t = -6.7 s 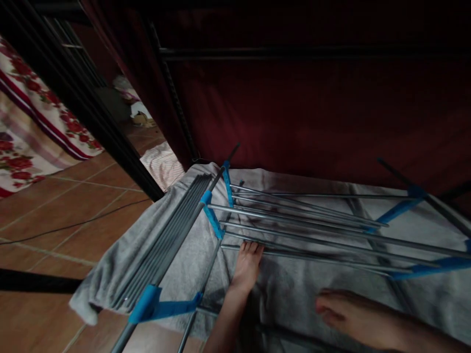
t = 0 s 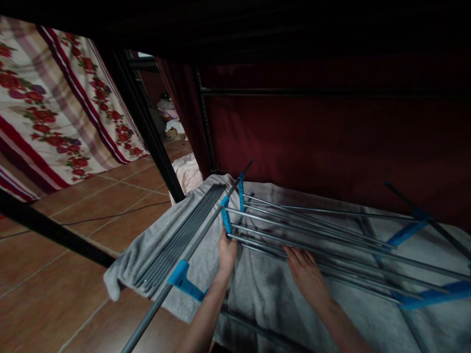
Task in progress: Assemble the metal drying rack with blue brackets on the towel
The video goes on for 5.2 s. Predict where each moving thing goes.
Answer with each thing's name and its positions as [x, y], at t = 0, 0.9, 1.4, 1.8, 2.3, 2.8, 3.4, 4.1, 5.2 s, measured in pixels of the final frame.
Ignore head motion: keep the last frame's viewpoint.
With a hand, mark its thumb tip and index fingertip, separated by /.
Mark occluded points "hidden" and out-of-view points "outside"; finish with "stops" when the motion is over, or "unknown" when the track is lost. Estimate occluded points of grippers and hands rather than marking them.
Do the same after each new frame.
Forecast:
metal drying rack with blue brackets: [309, 240] [300, 229] [308, 239] [295, 234] [293, 232] [311, 239] [307, 236] stops
single silver metal rod: [309, 267] [298, 261] [300, 271] [302, 260] [306, 264] [323, 302] [301, 291] stops
right hand: [295, 263]/[283, 248] [265, 246]/[247, 235] [250, 252]/[236, 236] [256, 253]/[246, 236] [266, 255]/[254, 238] [265, 274]/[258, 264] [256, 232]/[249, 226] [232, 224]/[233, 219] [236, 225]/[234, 226]

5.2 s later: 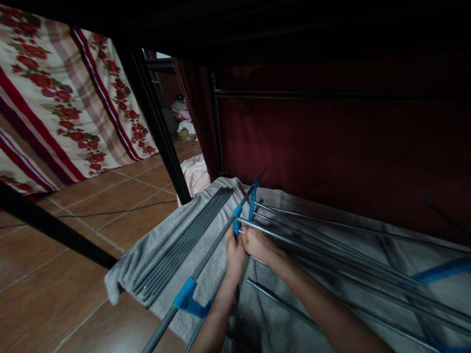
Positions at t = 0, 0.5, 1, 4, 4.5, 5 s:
metal drying rack with blue brackets: [324, 254] [324, 256] [331, 259] [326, 262] stops
left hand: [242, 234]/[242, 226] [243, 234]/[243, 227] [242, 232]/[241, 229] [262, 186]/[258, 187] [263, 181]/[259, 184] [260, 187]/[259, 185]
right hand: [244, 235]/[241, 236] [242, 236]/[240, 237] [249, 241]/[247, 228] unknown

